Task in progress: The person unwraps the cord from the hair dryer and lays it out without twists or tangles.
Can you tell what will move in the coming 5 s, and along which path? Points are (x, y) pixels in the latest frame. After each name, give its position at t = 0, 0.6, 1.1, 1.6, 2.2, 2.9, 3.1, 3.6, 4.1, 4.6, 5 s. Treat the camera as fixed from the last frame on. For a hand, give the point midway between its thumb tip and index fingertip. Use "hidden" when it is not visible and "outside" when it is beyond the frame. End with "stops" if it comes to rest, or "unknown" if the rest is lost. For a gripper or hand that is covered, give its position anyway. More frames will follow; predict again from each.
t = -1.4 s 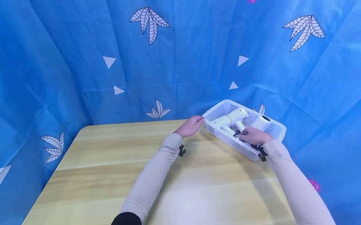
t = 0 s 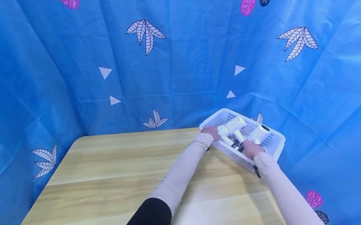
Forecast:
white hair dryer with black cord: (226, 138) (227, 138) (232, 134) (230, 124) (201, 123) (156, 147) (150, 153) (150, 156) (149, 156) (150, 156) (154, 157)
left hand: (216, 135) (215, 132) (215, 128) (211, 120) (183, 119) (138, 146) (132, 153) (132, 157) (131, 157) (132, 157) (136, 158)
right hand: (239, 152) (236, 152) (242, 140) (245, 129) (218, 127) (174, 148) (167, 153) (166, 147) (164, 144) (164, 145) (165, 149)

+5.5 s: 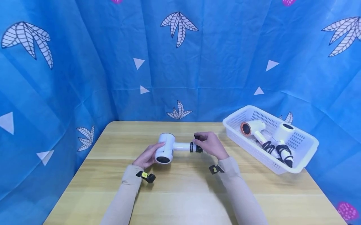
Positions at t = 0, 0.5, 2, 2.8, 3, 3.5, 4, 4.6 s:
white hair dryer with black cord: (179, 146) (179, 144) (177, 142) (176, 142) (178, 144) (178, 145) (177, 143) (174, 139)
left hand: (163, 145) (162, 143) (157, 141) (156, 141) (158, 142) (158, 142) (157, 141) (154, 139)
right hand: (191, 138) (191, 136) (189, 161) (204, 143) (206, 140) (208, 135) (204, 135) (198, 145)

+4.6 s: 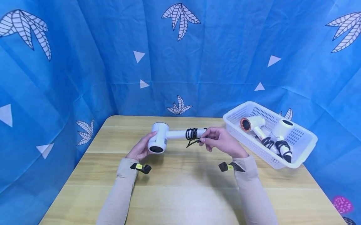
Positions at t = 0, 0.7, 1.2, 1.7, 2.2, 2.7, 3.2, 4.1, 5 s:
right hand: (199, 140) (200, 154) (204, 150) (210, 139) (212, 130) (212, 126) (210, 131) (205, 149) (209, 152)

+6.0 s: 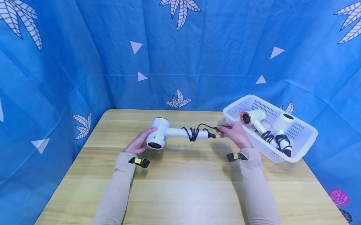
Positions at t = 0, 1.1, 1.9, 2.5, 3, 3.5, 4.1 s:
right hand: (216, 127) (215, 117) (211, 126) (206, 133) (203, 141) (205, 142) (209, 139)

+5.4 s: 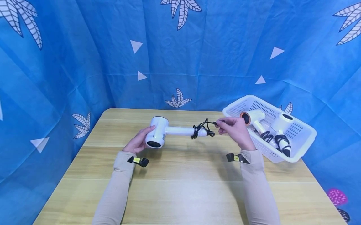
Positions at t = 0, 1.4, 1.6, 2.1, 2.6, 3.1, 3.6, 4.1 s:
right hand: (215, 122) (216, 121) (216, 123) (216, 132) (213, 140) (210, 141) (210, 138) (213, 134)

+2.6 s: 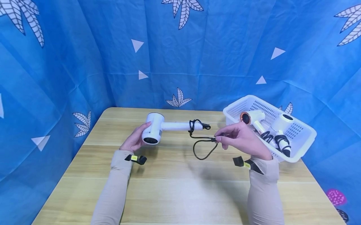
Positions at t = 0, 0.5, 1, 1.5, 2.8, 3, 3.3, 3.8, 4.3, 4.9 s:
right hand: (214, 139) (211, 141) (211, 138) (213, 133) (218, 117) (219, 116) (223, 112) (232, 107) (234, 109) (227, 115)

